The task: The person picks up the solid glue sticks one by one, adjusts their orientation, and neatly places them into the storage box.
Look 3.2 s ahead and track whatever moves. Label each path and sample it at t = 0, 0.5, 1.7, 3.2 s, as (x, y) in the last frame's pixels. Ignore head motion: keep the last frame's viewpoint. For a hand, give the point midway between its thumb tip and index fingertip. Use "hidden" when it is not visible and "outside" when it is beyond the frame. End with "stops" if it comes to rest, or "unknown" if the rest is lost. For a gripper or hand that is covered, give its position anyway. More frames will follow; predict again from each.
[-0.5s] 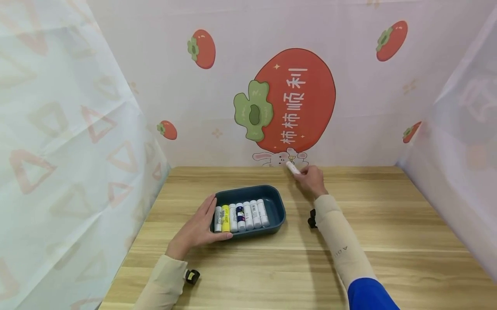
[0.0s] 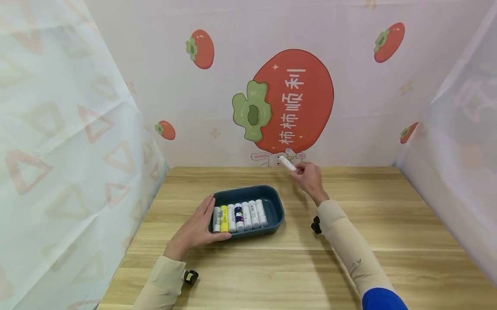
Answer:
white glue stick: (287, 164) (284, 160) (272, 193) hidden
right hand: (290, 170) (286, 167) (276, 198) unknown

